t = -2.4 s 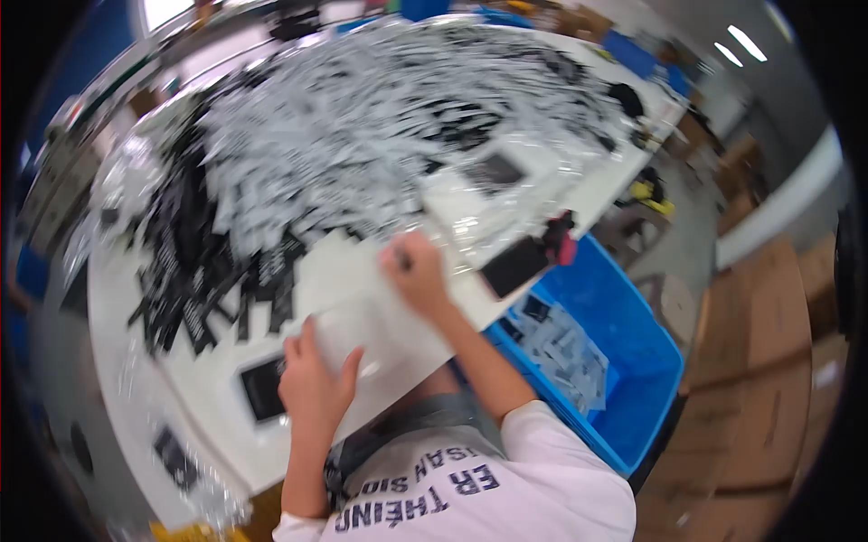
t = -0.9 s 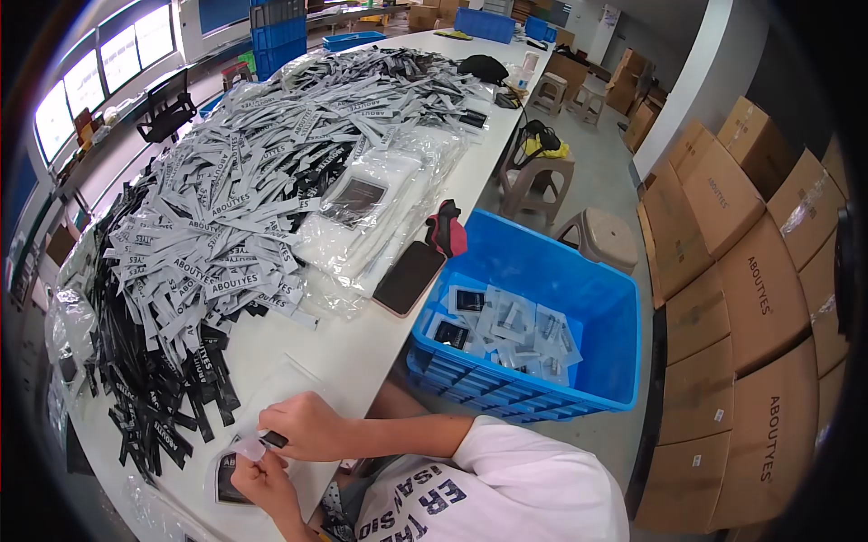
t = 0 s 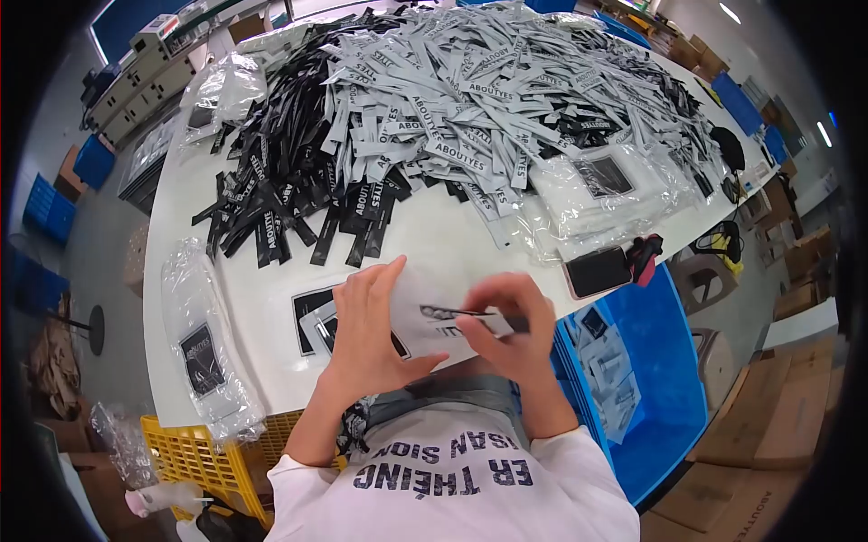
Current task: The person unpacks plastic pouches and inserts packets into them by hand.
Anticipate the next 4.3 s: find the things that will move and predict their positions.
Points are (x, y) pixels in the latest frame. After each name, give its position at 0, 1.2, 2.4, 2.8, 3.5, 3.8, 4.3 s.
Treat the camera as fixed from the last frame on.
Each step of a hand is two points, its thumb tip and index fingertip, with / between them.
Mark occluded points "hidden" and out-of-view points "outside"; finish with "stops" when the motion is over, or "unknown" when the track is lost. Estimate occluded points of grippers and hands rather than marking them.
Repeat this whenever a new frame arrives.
frosted pouch with black label: (391, 317) (407, 327) hidden hidden hidden hidden hidden
black and white stick packets: (464, 318) (404, 331) hidden hidden hidden hidden hidden
frosted pouch with black label: (320, 309) (320, 309) (320, 309) (320, 309) (320, 309) (419, 314) hidden
black and white stick packets: hidden hidden hidden hidden (412, 241) (486, 257) hidden
left hand: (434, 353)/(402, 260) (386, 302)/(387, 296) (382, 268)/(382, 263) (379, 251)/(360, 236) (402, 236)/(406, 229) (404, 276)/(379, 243) (420, 291)/(392, 271)
right hand: (462, 310)/(477, 280) (436, 312)/(433, 297) (632, 266)/(630, 279) (456, 170)/(452, 159) (403, 250)/(400, 235) (465, 254)/(477, 253) (487, 266)/(496, 283)

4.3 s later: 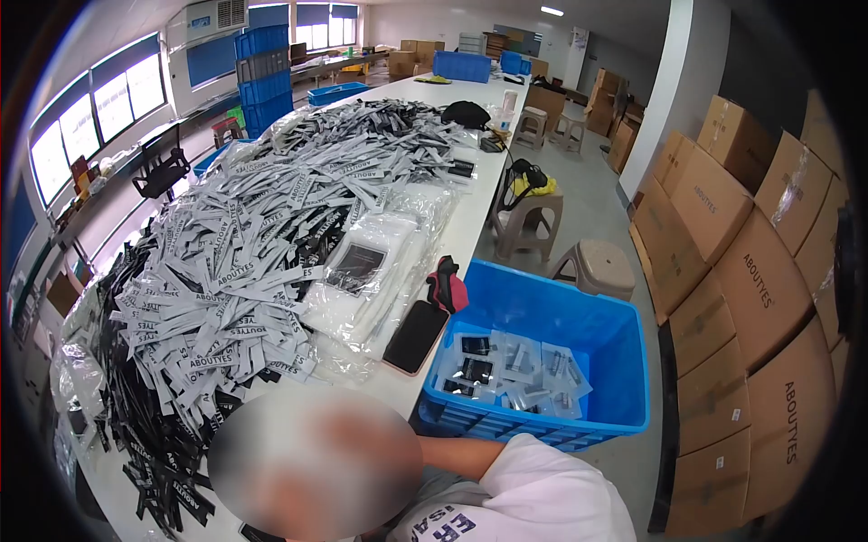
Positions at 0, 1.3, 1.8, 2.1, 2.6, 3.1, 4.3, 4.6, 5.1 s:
frosted pouch with black label: hidden hidden (294, 483) (293, 471) (282, 483) (271, 489) (342, 487) (348, 479) (365, 463)
black and white stick packets: hidden hidden (330, 439) (326, 475) (299, 461) (297, 501) (336, 511) (334, 505) (346, 484)
left hand: (299, 472)/(271, 473) (292, 507)/(290, 521) (317, 498)/(242, 469) (312, 495)/(229, 464) (325, 491)/(243, 472) (317, 495)/(237, 479) (293, 493)/(292, 490) (306, 488)/(302, 483) (317, 485)/(326, 476)
right hand: (312, 428)/(333, 431) (301, 485)/(289, 466) (318, 431)/(314, 430) (327, 471)/(314, 469) (300, 475)/(290, 444) (314, 492)/(290, 479) (321, 471)/(323, 469) (315, 475)/(313, 473) (346, 434)/(345, 437)

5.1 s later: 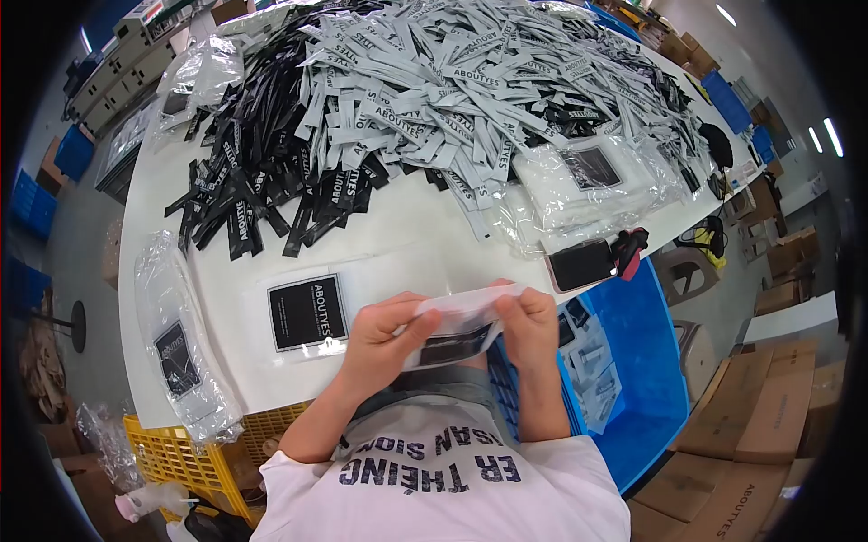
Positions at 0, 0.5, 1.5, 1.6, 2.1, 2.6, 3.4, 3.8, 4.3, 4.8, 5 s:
frosted pouch with black label: (355, 302) (355, 302) (355, 302) (355, 302) (383, 295) (351, 296) (368, 310) (365, 312) (365, 306) (382, 332) (392, 335)
black and white stick packets: hidden hidden (461, 209) (481, 238) (494, 282) (422, 311) (457, 300) (452, 317) (379, 315) (381, 350) (391, 354)
left hand: (435, 318)/(446, 315) (407, 314)/(419, 308) (364, 287)/(353, 267) (385, 288)/(358, 258) (381, 285)/(362, 296) (393, 305)/(379, 318) (401, 345)/(380, 256) (405, 349)/(375, 256) (405, 334)/(364, 252) (370, 309)/(371, 297) (376, 316)/(373, 303)
right hand: (500, 294)/(491, 295) (499, 220)/(503, 218) (428, 216)/(435, 200) (453, 226)/(462, 220) (482, 254)/(488, 277) (393, 320)/(392, 287) (469, 275)/(461, 274) (444, 313)/(456, 285) (402, 320)/(402, 297) (415, 306)/(409, 286) (415, 309)/(410, 295)

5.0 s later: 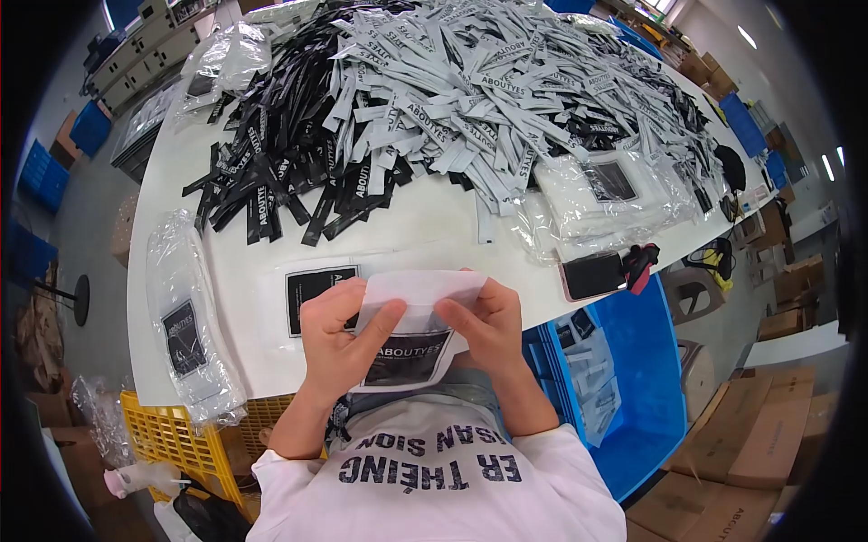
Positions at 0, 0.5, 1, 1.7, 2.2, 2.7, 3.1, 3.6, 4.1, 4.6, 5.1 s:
frosted pouch with black label: (412, 327) (429, 336) (488, 326) hidden hidden hidden hidden hidden hidden hidden hidden
black and white stick packets: (410, 346) (429, 351) (486, 339) hidden hidden hidden hidden hidden hidden hidden hidden
frosted pouch with black label: (350, 293) (350, 293) (350, 293) (350, 293) (350, 293) (350, 293) (350, 293) (431, 298) (472, 309) (383, 295) (422, 297)
black and white stick packets: hidden hidden hidden hidden hidden (346, 220) (368, 202) (526, 263) (511, 273) (424, 306) (475, 292)
left hand: (398, 306)/(396, 294) (422, 316)/(419, 309) (449, 308)/(459, 299) (409, 320)/(418, 312) (353, 310)/(362, 303) (369, 312)/(376, 303) (397, 294)/(385, 269) (405, 276)/(387, 262) (371, 271)/(363, 295) (401, 307)/(382, 321) (430, 341)/(416, 255)
right hand: (437, 303)/(432, 289) (444, 313)/(445, 307) (541, 286)/(525, 301) (394, 145)/(393, 130) (414, 192)/(400, 183) (371, 222)/(355, 203) (363, 213)/(373, 203) (513, 240)/(512, 261) (494, 259)/(498, 276) (407, 316)/(411, 293) (451, 281)/(457, 280)

